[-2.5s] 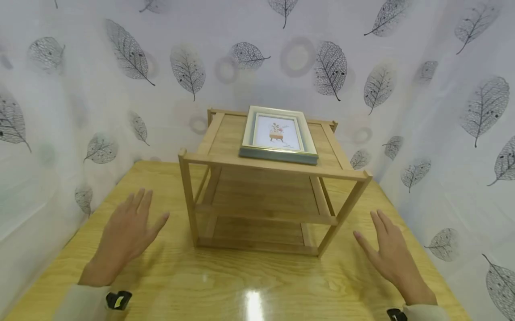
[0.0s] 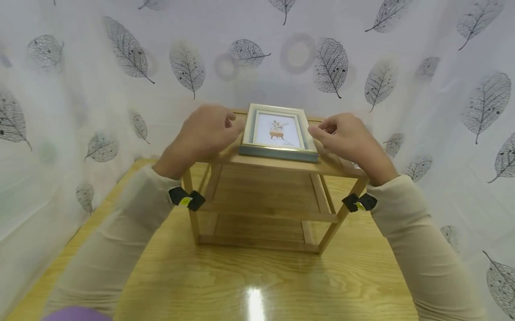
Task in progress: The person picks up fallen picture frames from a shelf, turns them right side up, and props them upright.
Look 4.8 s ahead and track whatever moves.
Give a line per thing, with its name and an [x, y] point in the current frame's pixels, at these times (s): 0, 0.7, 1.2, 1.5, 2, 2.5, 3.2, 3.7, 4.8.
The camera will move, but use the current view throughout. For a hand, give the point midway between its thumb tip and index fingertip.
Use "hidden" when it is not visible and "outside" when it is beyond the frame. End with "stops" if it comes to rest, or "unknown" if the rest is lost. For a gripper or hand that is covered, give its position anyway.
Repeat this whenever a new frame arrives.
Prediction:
picture frame with plant print: [278, 132] [277, 132] [277, 131] [276, 128] [277, 122] [280, 116] [282, 105] [284, 98] [288, 93]
left hand: [234, 130] [243, 137] [243, 136] [241, 136] [242, 134] [247, 129] [250, 119] stops
right hand: [312, 131] [306, 142] [311, 143] [309, 141] [313, 137] [311, 132] [314, 122] [317, 119] [320, 119]

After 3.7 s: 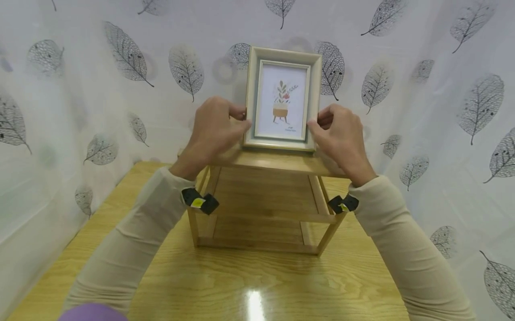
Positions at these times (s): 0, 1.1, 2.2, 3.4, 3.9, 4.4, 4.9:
left hand: [248, 116] [249, 119] [250, 107] [251, 111] [255, 114] [259, 114] [267, 107]
right hand: [314, 121] [317, 120] [318, 121] [282, 128] [270, 127] [270, 124] [273, 123]

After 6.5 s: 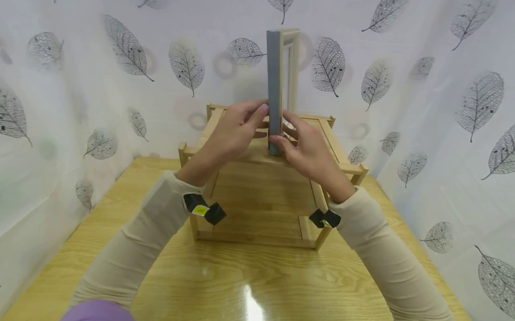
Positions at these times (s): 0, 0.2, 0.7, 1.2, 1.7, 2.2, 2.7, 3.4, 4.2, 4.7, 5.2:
picture frame with plant print: [282, 90] [282, 91] [281, 92] [279, 93] [280, 93] [277, 94] [273, 94] stops
left hand: [271, 104] [273, 107] [275, 113] [280, 118] [271, 120] [259, 119] [252, 119] [249, 120] [250, 114] [256, 120] [277, 130]
right hand: [272, 124] [273, 124] [275, 124] [275, 125] [277, 127] [276, 128] [275, 131] [276, 132] [283, 126] [304, 118] [313, 122]

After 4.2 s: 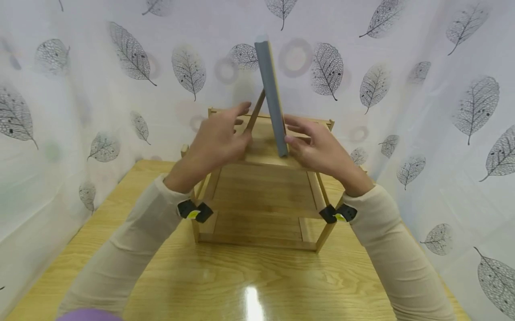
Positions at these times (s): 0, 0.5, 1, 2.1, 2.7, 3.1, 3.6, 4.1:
left hand: [250, 117] [256, 122] [277, 132] [281, 132] [272, 133] [268, 133] [260, 131] [251, 130]
right hand: [283, 128] [302, 121] [311, 124] [315, 125] unknown

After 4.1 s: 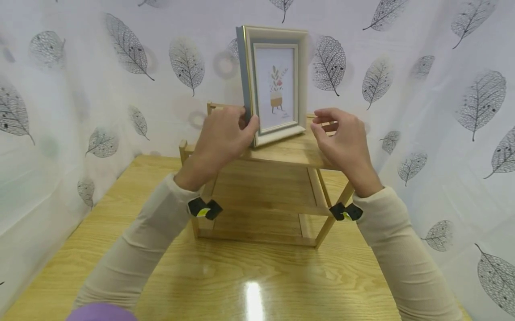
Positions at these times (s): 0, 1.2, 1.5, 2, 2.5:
picture frame with plant print: [274, 86] [282, 85] [284, 86] stops

